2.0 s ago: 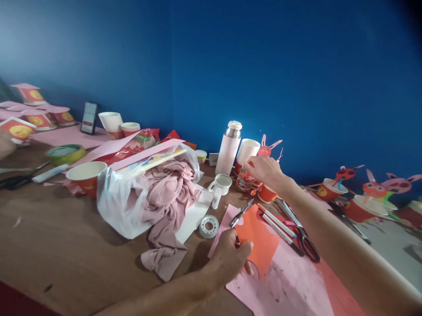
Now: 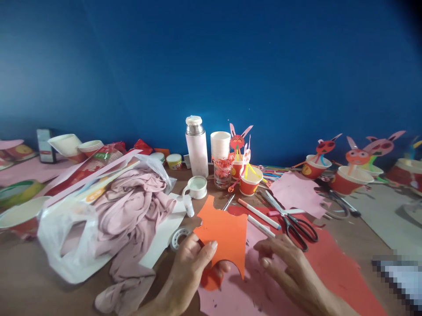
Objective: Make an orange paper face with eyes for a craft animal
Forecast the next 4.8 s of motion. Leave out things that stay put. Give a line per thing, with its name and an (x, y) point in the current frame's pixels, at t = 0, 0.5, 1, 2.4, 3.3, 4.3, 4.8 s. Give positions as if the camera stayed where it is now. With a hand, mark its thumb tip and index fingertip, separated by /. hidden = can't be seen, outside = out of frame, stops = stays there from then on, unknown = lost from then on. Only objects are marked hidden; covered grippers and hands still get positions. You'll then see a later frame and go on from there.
orange paper sheet with cut edges: (223, 235) (239, 255) (215, 223) (263, 243) stops
left hand: (221, 239)/(220, 238) (232, 254)/(233, 260) (211, 230)/(205, 243) (217, 286)/(222, 266) (242, 290)/(252, 275) (237, 284)/(241, 275) unknown
right hand: (263, 257)/(256, 252) (251, 280)/(249, 302) (274, 232)/(272, 232) (280, 224)/(277, 226) (280, 224)/(276, 227) (274, 224)/(272, 223) (271, 235)/(270, 230)

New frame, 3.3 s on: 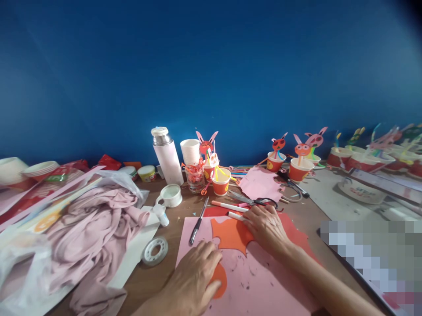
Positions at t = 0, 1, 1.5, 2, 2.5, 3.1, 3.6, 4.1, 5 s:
orange paper sheet with cut edges: (232, 234) (232, 234) (232, 234) (232, 234) (232, 234) (232, 234) (232, 234) (232, 234) (226, 241)
white marker with black cap: (239, 218) (227, 220) (230, 218) (226, 209) (232, 215) (238, 213) (240, 212) (243, 214) (243, 214)
left hand: (213, 282)/(223, 266) (209, 279)/(213, 269) unknown
right hand: (247, 215)/(244, 219) (241, 216)/(240, 216) (239, 227)/(239, 223) (244, 213)/(241, 217) (245, 217)/(239, 215) (251, 214)/(246, 214) (249, 214)/(247, 218) (230, 243)/(231, 248) (236, 235)/(237, 238)

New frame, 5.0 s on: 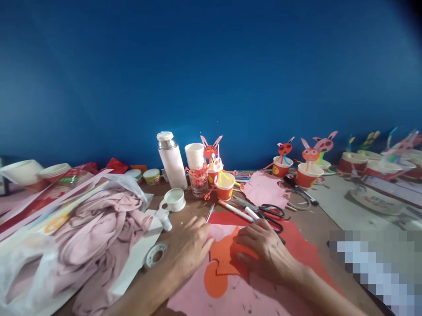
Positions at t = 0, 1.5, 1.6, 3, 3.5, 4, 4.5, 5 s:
orange paper sheet with cut edges: (229, 251) (228, 253) (228, 253) (228, 253) (230, 242) (233, 239) (255, 234) (275, 229)
white glue stick: (164, 219) (182, 218) (196, 226) (210, 237) (206, 233) (173, 233) (170, 236) (173, 243)
left hand: (209, 236)/(209, 238) (179, 221)/(180, 215) (192, 227)/(192, 220) (207, 238)/(210, 237) (206, 234)/(215, 222) (179, 236)/(186, 220) (179, 237)/(185, 224) (186, 242)/(189, 238)
right hand: (240, 245)/(241, 248) (248, 230)/(245, 225) (243, 239)/(238, 230) outside (235, 263)/(233, 249) (248, 244)/(242, 254) (292, 210)/(284, 206) (284, 284)/(272, 272)

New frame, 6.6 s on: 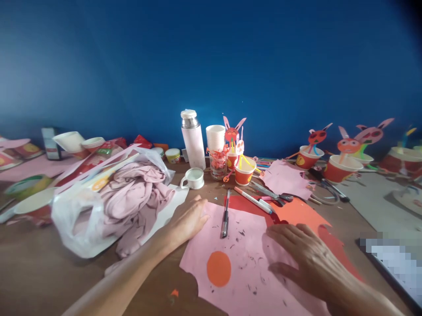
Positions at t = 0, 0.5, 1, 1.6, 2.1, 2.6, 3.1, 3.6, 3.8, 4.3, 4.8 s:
orange paper circle: (219, 269) (219, 269) (219, 269) (219, 269) (192, 250) (192, 246) (188, 252) (199, 239) (203, 240) stops
large pink paper sheet with ink marks: (251, 262) (251, 262) (253, 263) (254, 264) (228, 247) (222, 246) (220, 251) (222, 230) (221, 223) stops
white glue stick: hidden hidden hidden hidden hidden hidden hidden hidden hidden (196, 219) (247, 226)
black gel pen: (226, 215) (226, 215) (226, 215) (218, 233) (257, 229) (259, 250) (263, 228) (253, 220) (261, 218) (264, 253) (299, 229)
left hand: (206, 215)/(208, 207) (204, 214)/(203, 216) (204, 209)/(206, 209) (200, 199)/(201, 203) (182, 179)/(184, 183) (178, 182)/(181, 184) (165, 193)/(169, 195) (175, 188)/(177, 184) (179, 186)/(178, 178) (215, 212)/(212, 206) (260, 226)/(255, 222)
right hand: (274, 259)/(266, 234) (273, 258)/(268, 231) (265, 240)/(258, 228) (234, 213)/(227, 221) (263, 224)/(262, 225) (257, 246)/(255, 235) (260, 226)/(261, 230) (268, 213)/(257, 210) (272, 213)/(260, 202) (268, 249)/(258, 242) (289, 226)/(278, 222)

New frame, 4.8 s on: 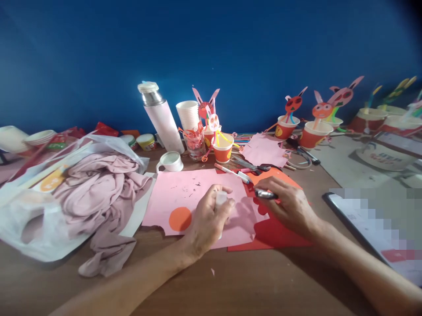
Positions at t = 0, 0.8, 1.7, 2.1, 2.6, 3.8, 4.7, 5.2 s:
white glue stick: (222, 200) (239, 220) (249, 224) (239, 209) (250, 210) (245, 222) (248, 224) (193, 224)
black gel pen: (265, 194) (282, 194) (284, 195) (257, 206) (256, 200) (275, 225) (286, 187) (266, 198)
left hand: (234, 198)/(231, 195) (246, 222)/(248, 215) (255, 228)/(257, 216) (240, 207)/(239, 199) (249, 219)/(248, 211) (251, 233)/(247, 226) (253, 232)/(250, 226) (198, 229)/(201, 225)
right hand: (263, 194)/(254, 191) (269, 189)/(266, 205) (271, 186)/(274, 206) (252, 220)/(246, 210) (252, 211)/(251, 209) (277, 231)/(278, 243) (281, 174)/(276, 198) (257, 193)/(256, 205)

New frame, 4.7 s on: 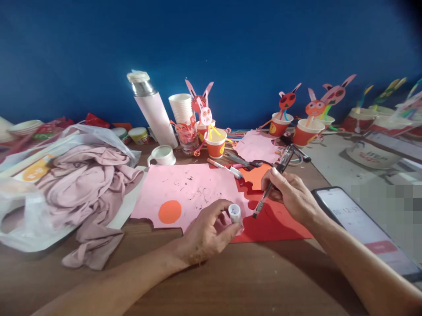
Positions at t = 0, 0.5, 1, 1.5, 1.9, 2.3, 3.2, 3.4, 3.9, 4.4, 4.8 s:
white glue stick: (235, 216) (180, 215) (179, 224) (180, 206) (176, 198) (177, 185) (178, 168) (153, 173) (169, 205) (188, 223) (181, 217)
black gel pen: (274, 181) (254, 191) (250, 193) (208, 206) (197, 215) (228, 199) (242, 189) (236, 185) (243, 212) (246, 212) (236, 215)
black pen cap: hidden hidden hidden hidden (199, 201) (199, 193) (199, 181) (195, 180) stops
left hand: (240, 224)/(238, 218) (185, 220)/(189, 216) (178, 234)/(186, 226) (200, 210)/(200, 213) (197, 206)/(202, 204) unknown
right hand: (269, 168)/(263, 192) (245, 186)/(245, 198) (242, 188)/(242, 199) (201, 199)/(208, 213) (195, 225)/(194, 243) (225, 196)/(228, 208) (237, 175)/(231, 178) (230, 182)/(223, 179) (222, 208)/(217, 196) (222, 201)/(217, 200) (215, 202)/(211, 202)

